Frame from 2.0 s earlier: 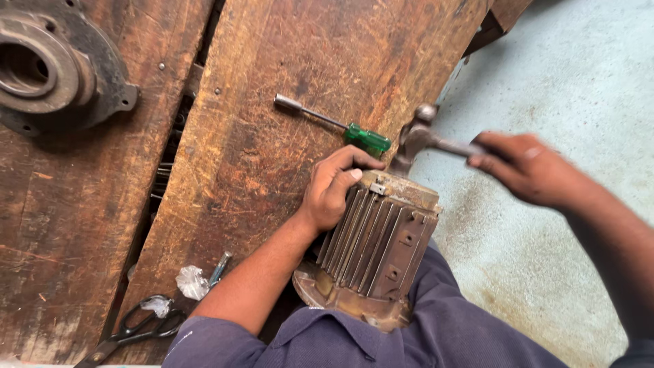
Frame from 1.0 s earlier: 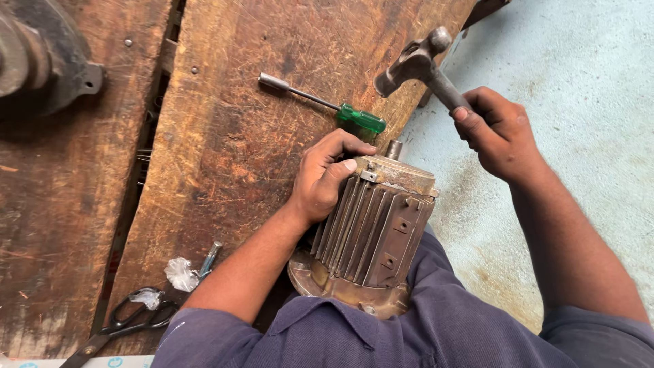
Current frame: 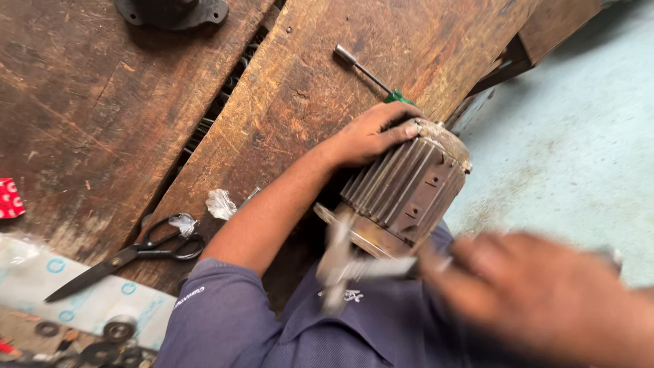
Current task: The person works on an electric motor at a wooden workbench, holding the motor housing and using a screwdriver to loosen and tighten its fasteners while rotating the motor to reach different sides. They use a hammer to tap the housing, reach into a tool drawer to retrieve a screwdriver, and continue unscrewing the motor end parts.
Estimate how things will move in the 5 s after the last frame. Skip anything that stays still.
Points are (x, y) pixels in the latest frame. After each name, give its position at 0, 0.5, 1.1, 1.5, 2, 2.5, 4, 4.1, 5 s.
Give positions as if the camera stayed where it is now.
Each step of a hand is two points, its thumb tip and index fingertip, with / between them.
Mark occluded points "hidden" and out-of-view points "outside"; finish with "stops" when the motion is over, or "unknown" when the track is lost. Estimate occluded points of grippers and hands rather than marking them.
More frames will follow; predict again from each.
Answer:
finned electric motor: (403, 191) (414, 188) (414, 184) (410, 182) (391, 170) (394, 191) stops
ball-peen hammer: (393, 268) (360, 306) (372, 286) (375, 286) (603, 98) outside outside stops
left hand: (412, 130)/(419, 117) (431, 121)/(434, 112) (431, 119)/(433, 110) (427, 119)/(430, 111) (405, 103)/(411, 89) (357, 214)/(306, 179) (378, 243)/(329, 238) (375, 243)/(329, 237) (370, 235)/(322, 230)
right hand: (478, 281)/(433, 250) (412, 309)/(352, 298) (407, 313)/(366, 281) (423, 313)/(375, 277) (584, 142)/(608, 99) (458, 18)/outside (413, 123)/(406, 116) (413, 124)/(406, 116) (432, 140)/(409, 118)

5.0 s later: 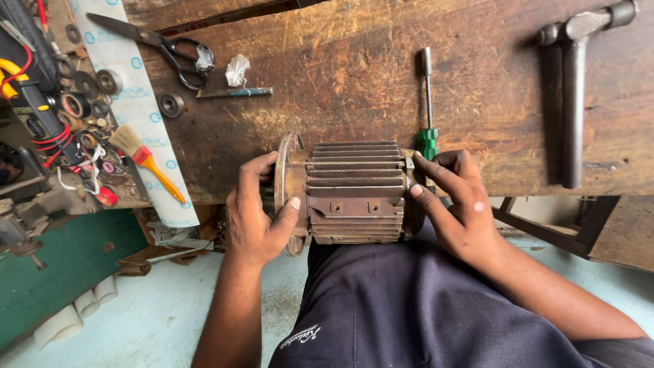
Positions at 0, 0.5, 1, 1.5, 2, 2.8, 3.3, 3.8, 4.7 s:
finned electric motor: (350, 193) (348, 189) (347, 183) (346, 183) (345, 181) (344, 179) (341, 179) (338, 178) (342, 185)
green-handled nut driver: (428, 109) (428, 109) (461, 101) (494, 146) (475, 140) (473, 146) (470, 139) (472, 147) (468, 152)
long thin motor bolt: (358, 165) hidden hidden hidden (354, 147) stops
left hand: (298, 196)/(271, 155) (301, 160)/(283, 140) (284, 144)/(282, 129) (292, 157)/(264, 133) (278, 168)/(263, 152) (286, 167)/(268, 149) (262, 146)/(267, 168) (264, 144)/(266, 160) (282, 94)/(307, 125)
right hand: (416, 190)/(420, 157) (438, 150)/(445, 123) (462, 131)/(474, 111) (514, 159)/(518, 141) (493, 150)/(486, 132) (493, 161)/(487, 140) (500, 152)/(500, 138) (496, 161)/(498, 140) (492, 155)/(498, 156)

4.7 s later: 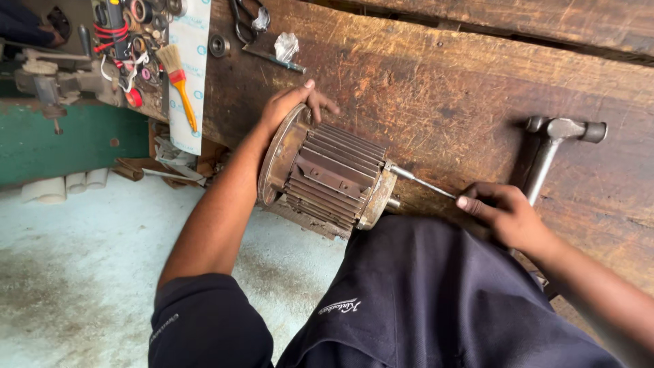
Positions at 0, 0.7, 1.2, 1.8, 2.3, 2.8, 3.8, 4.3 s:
finned electric motor: (329, 174) (330, 171) (330, 169) (330, 169) (328, 169) (330, 174) (336, 154) (335, 155)
green-handled nut driver: (442, 192) (442, 187) (441, 189) (442, 192) (449, 194) (501, 181) (456, 115) (456, 115)
long thin motor bolt: (349, 149) (349, 144) (348, 144) (348, 144) (350, 145) (351, 148) (356, 144) (432, 173)
left hand: (312, 77)/(321, 111) (314, 73)/(313, 105) (313, 74)/(313, 109) (314, 73)/(315, 109) (312, 73)/(317, 107) (253, 124)/(261, 110) (296, 187)/(269, 166) (315, 184)/(267, 160)
right hand: (462, 204)/(467, 207) (461, 191)/(462, 188) (458, 199)/(465, 190) (454, 209)/(460, 191) (465, 216)/(470, 199) (513, 200)/(511, 177) (409, 153)/(406, 139) (483, 180)/(485, 172)

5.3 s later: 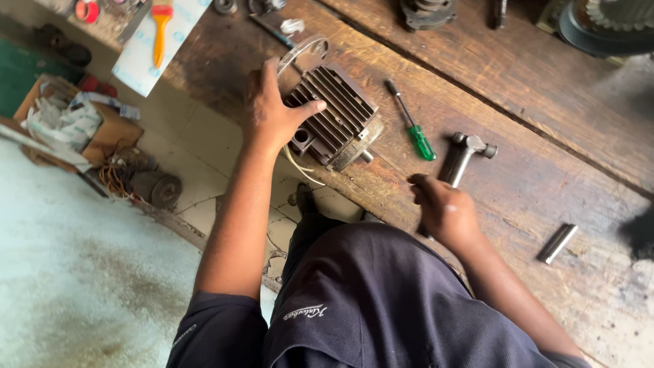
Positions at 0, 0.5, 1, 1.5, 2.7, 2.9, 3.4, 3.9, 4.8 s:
long thin motor bolt: (391, 167) (387, 157) (382, 155) (384, 153) (363, 133) (350, 123) (341, 107) stops
left hand: (323, 105)/(275, 58) (322, 106)/(276, 56) (320, 104)/(272, 55) (321, 105)/(272, 55) (310, 104)/(291, 63) (312, 103)/(292, 62) (311, 106)/(297, 57) (310, 107)/(295, 58) (306, 108)/(291, 60)
right hand: (419, 191)/(415, 178) (404, 187)/(404, 176) (396, 184)/(397, 172) (402, 182)/(404, 171) (397, 179)/(400, 171) (384, 167)/(391, 161) (374, 157)/(380, 149) stops

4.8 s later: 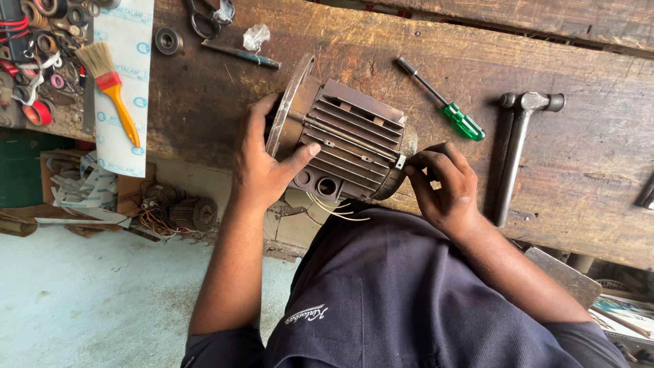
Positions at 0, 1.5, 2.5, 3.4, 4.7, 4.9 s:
green-handled nut driver: (440, 99) (451, 180) (453, 174) stops
long thin motor bolt: (358, 143) (342, 134) (345, 133) (344, 133) (345, 132) (344, 128)
left hand: (315, 145)/(276, 97) (306, 140)/(260, 100) (310, 137)/(265, 97) stops
right hand: (410, 168)/(415, 159) (465, 193)/(469, 181) (468, 195)/(477, 177) (468, 193)/(471, 180) (465, 197)/(479, 178) (465, 184)/(468, 171)

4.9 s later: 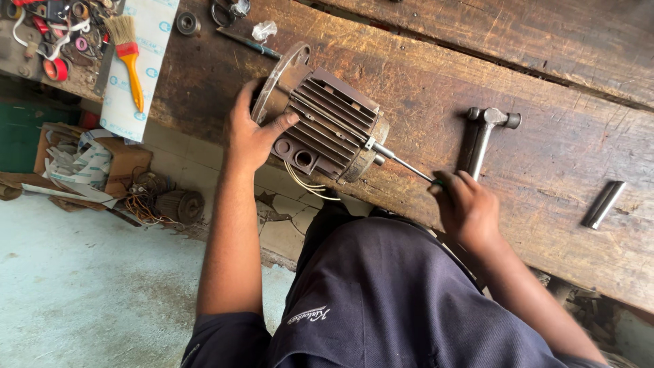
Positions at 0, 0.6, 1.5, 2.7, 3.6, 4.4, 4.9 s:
left hand: (296, 117)/(264, 81) (297, 115)/(267, 80) (296, 114)/(266, 79) (298, 113)/(279, 90) stops
right hand: (432, 186)/(436, 174) (431, 186)/(426, 183) (428, 191)/(436, 172) (432, 185)/(444, 171) (432, 186)/(442, 174) (431, 179)/(444, 179) (430, 181)/(444, 174)

